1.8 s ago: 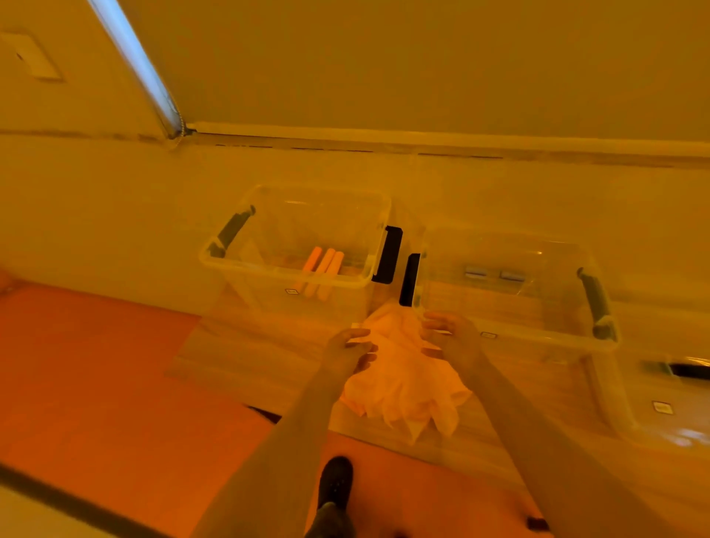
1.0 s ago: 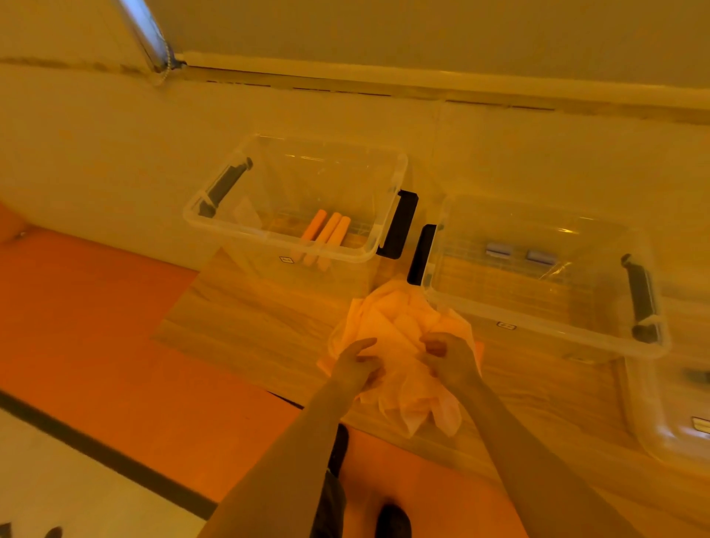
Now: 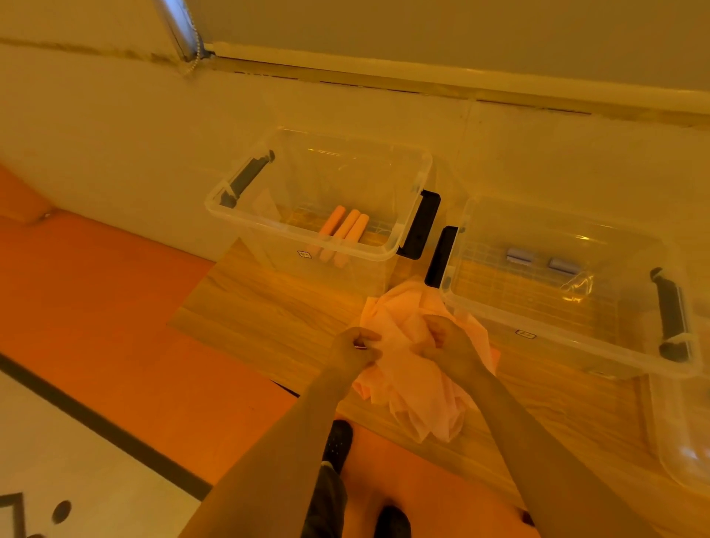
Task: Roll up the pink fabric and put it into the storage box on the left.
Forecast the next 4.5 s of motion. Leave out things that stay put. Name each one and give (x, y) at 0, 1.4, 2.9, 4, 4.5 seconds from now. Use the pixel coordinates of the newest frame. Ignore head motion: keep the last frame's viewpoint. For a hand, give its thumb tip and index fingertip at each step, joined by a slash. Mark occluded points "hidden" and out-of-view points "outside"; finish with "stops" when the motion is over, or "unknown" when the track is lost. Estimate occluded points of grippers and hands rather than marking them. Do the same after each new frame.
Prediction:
pale pink fabric strip: (408, 364) (402, 365) (387, 342) (417, 210) outside
left hand: (379, 352)/(378, 338) (371, 341)/(377, 330) (349, 277)/(355, 268) outside unknown
right hand: (410, 347)/(422, 315) (416, 353)/(420, 343) (403, 290)/(399, 275) outside unknown

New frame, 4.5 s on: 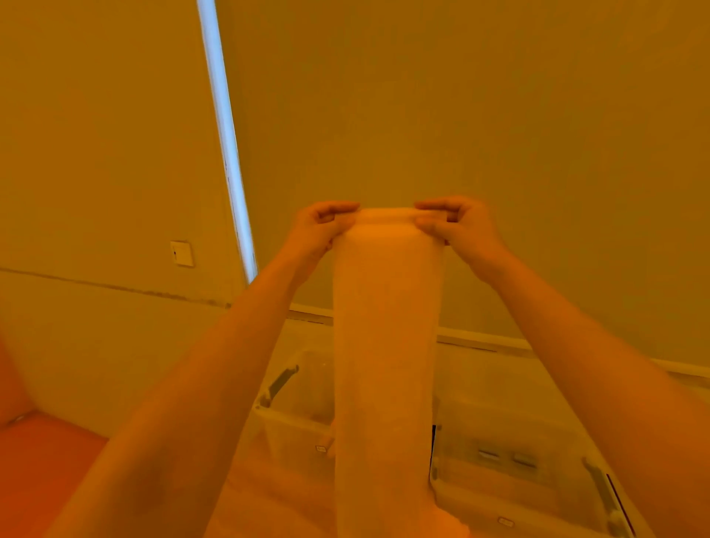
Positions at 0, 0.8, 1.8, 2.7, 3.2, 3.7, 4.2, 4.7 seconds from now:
pale pink fabric strip: (386, 361) (367, 392) (371, 462) (370, 467) (365, 472) (371, 480) (384, 491) (384, 403)
left hand: (352, 220)/(354, 207) (342, 333)/(347, 328) (338, 402)/(341, 398) (343, 453)/(347, 444) (349, 507)/(353, 501) (351, 514)/(358, 495) (356, 442)/(364, 428) (359, 343)/(362, 335)
right hand: (417, 222)/(417, 200) (385, 330)/(382, 324) (406, 399)/(404, 390) (385, 466)/(383, 459) (377, 507)/(374, 498) (385, 517)/(386, 504) (399, 438)/(397, 428) (399, 341)/(398, 333)

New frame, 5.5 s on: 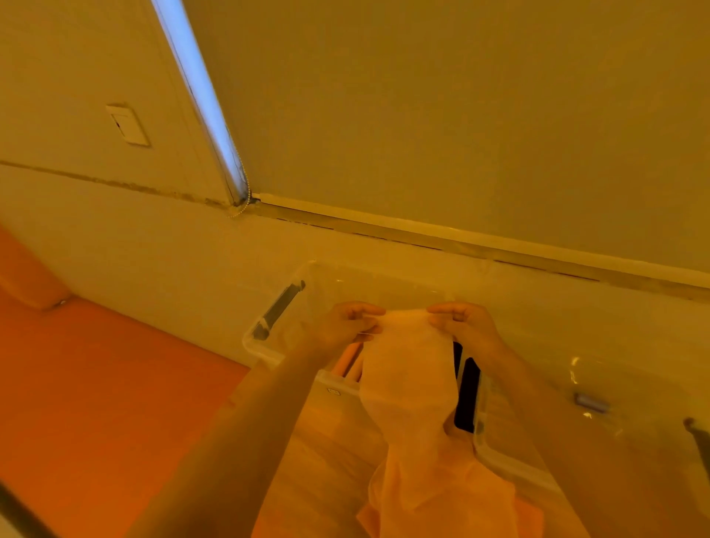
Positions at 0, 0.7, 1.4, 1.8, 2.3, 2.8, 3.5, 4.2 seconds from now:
pale pink fabric strip: (408, 375) (406, 395) (415, 449) (420, 459) (408, 478) (412, 504) (415, 512) (418, 534)
left hand: (373, 324)/(383, 314) (358, 347)/(365, 343) (377, 446)/(389, 434) (392, 456)/(400, 450) (378, 511)/(386, 502) outside/(387, 537) outside outside
right hand: (431, 319)/(428, 309) (446, 374)/(442, 378) (436, 470)/(430, 459) (442, 480)/(435, 465) outside/(423, 525) outside outside outside

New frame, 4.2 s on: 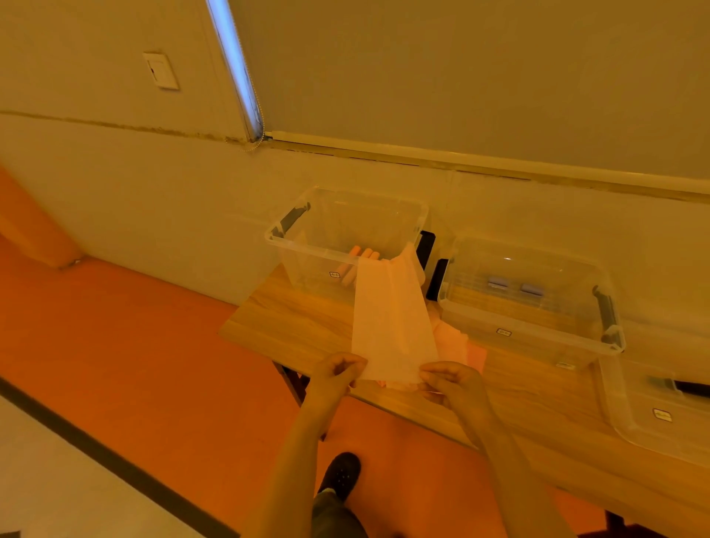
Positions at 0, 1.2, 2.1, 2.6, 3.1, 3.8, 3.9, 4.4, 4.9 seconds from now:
left hand: (360, 363)/(365, 365) (350, 364)/(354, 367) (346, 369)/(354, 363) (350, 371)/(354, 362) stops

